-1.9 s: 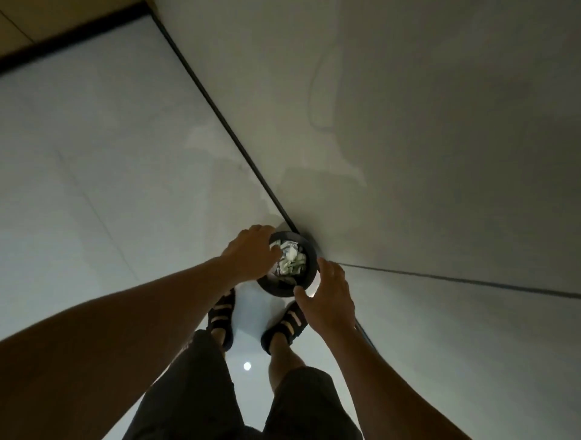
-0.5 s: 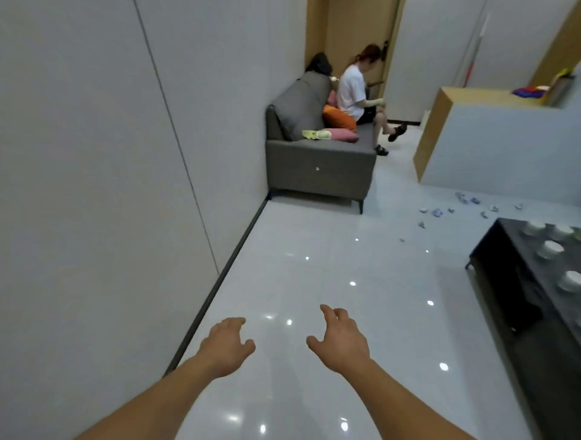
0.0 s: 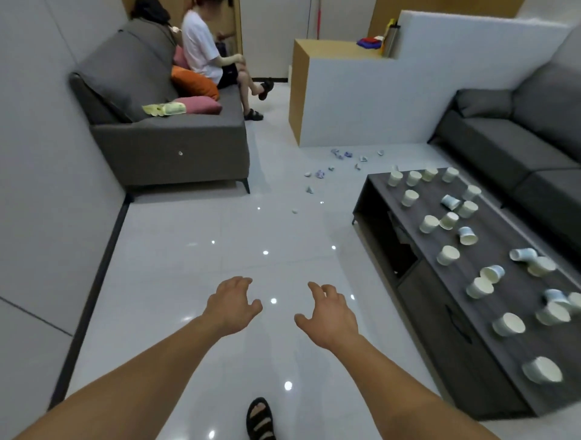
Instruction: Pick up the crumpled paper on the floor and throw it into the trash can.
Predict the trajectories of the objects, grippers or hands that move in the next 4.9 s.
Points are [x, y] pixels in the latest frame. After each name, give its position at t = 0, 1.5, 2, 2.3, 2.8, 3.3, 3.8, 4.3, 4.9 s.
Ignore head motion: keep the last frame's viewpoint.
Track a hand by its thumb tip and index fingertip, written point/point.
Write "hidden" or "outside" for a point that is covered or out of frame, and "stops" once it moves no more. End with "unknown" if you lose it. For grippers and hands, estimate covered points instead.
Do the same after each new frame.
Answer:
small white paper wad: [294, 211] [294, 211] [294, 211] [294, 211] [295, 203] [292, 182] [287, 175] [285, 122] [272, 102]
crushed white and blue paper cup: [309, 191] [309, 191] [309, 191] [309, 191] [309, 191] [309, 191] [301, 180] [302, 125] [283, 97]
left hand: [258, 297]/[248, 275] [294, 124]/[289, 123] [296, 148]/[292, 150] [295, 179]/[293, 180] [290, 196]/[289, 198] [293, 182]/[293, 183] [288, 175]/[287, 176] [286, 121]/[284, 123] [273, 100]/[269, 104]
right hand: [298, 311]/[312, 279] [316, 131]/[321, 127] [308, 151]/[314, 151] [297, 189]/[303, 189] [294, 203]/[295, 203] [302, 186]/[306, 183] [299, 180]/[301, 179] [301, 125]/[301, 124] [283, 99]/[279, 97]

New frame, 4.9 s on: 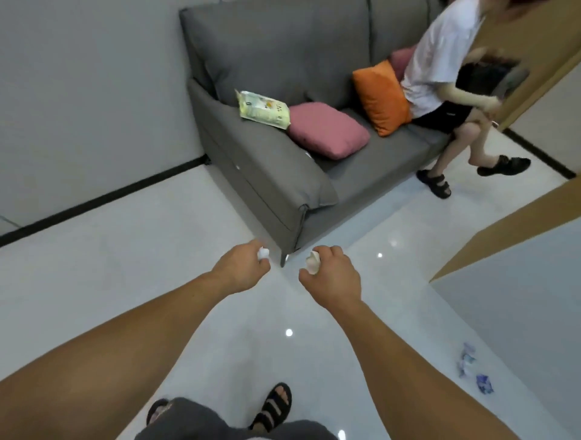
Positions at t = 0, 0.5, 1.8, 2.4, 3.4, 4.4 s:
small white paper wad: [263, 253] outside hidden hidden outside hidden
crushed white and blue paper cup: [312, 262] outside hidden hidden outside hidden
left hand: [266, 255]/[262, 249] outside unknown
right hand: [302, 268]/[312, 252] outside unknown

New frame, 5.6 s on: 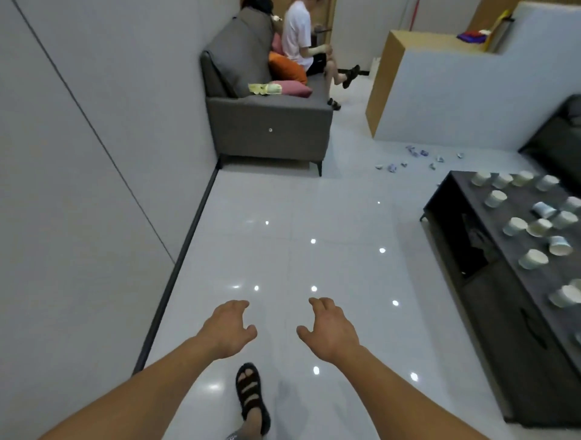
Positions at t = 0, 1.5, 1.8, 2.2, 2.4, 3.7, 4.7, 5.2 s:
crumpled lilac paper: [392, 168] [392, 168] [392, 168] [392, 168] [392, 168] [389, 160] [373, 150] [383, 101]
crushed white paper cup with blue band: [379, 167] [379, 167] [379, 167] [379, 167] [379, 167] [379, 167] [383, 158] [397, 103]
left hand: [255, 324]/[244, 298] [382, 109]/[379, 107] [397, 95]/[394, 94] [409, 84]/[404, 83] [409, 86]/[404, 86] [390, 154]/[386, 156] [372, 151]/[370, 152] [383, 102]/[380, 104]
right hand: [299, 324]/[312, 296] [400, 116]/[409, 113] [412, 103]/[421, 101] [426, 90]/[431, 88] [424, 91]/[428, 90] [387, 161]/[390, 159] [383, 159]/[382, 158] [394, 105]/[395, 104]

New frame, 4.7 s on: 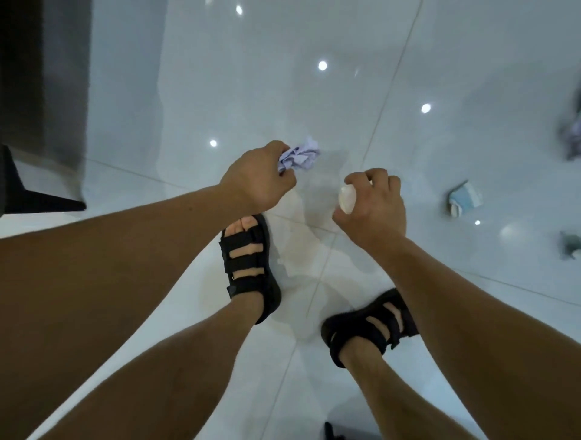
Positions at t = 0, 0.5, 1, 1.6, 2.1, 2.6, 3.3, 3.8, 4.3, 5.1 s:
crumpled lilac paper: [299, 157] hidden hidden hidden hidden hidden outside outside outside outside
crushed white paper cup with blue band: [347, 198] hidden hidden hidden hidden hidden outside outside outside outside

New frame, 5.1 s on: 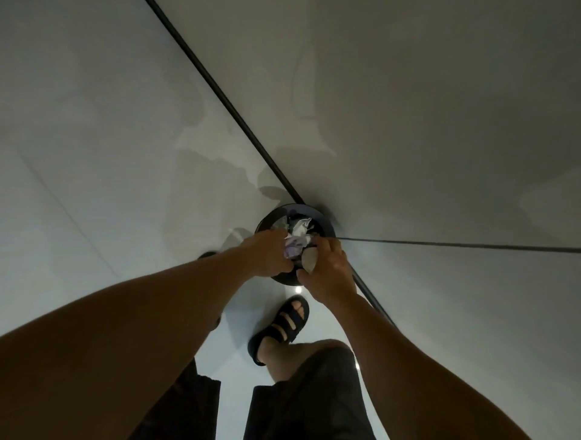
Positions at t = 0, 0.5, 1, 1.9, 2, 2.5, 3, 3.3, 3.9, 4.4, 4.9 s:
crumpled lilac paper: [296, 244] [306, 230] hidden hidden hidden hidden hidden hidden hidden hidden hidden
left hand: [290, 265]/[284, 241] [299, 253]/[294, 212] [426, 311]/[455, 201] unknown
right hand: [300, 270]/[315, 239] [315, 266]/[341, 233] [474, 350]/[557, 281] unknown

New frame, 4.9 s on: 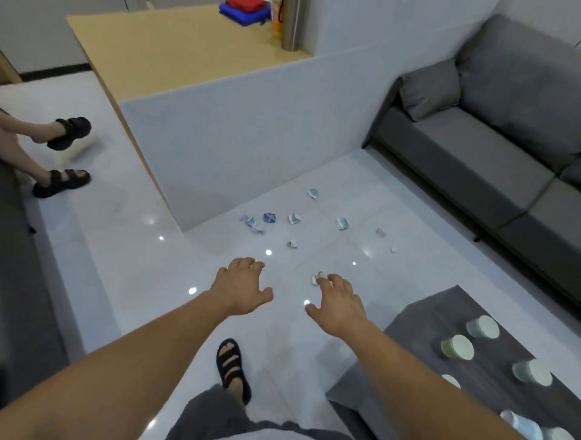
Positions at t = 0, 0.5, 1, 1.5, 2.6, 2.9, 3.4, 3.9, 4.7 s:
crushed green and white paper cup: [317, 278] [317, 278] [317, 278] [317, 278] [230, 264] [227, 246] [192, 204] [132, 367] hidden
crushed blue and white paper cup: [252, 266] [252, 266] [252, 266] [252, 266] [252, 268] [251, 250] [222, 204] [155, 317] hidden
left hand: [270, 287]/[261, 260] [294, 225]/[288, 214] [305, 252]/[301, 246] [294, 269]/[289, 265] [230, 268]/[225, 267] [229, 249]/[224, 246] [196, 216]/[186, 210] [144, 374]/[114, 379] unknown
right hand: [307, 302]/[319, 276] [324, 241]/[332, 231] [317, 263]/[323, 255] [302, 279]/[310, 266] [252, 272]/[251, 263] [250, 256]/[249, 245] [223, 210]/[215, 197] [164, 324]/[131, 315] unknown

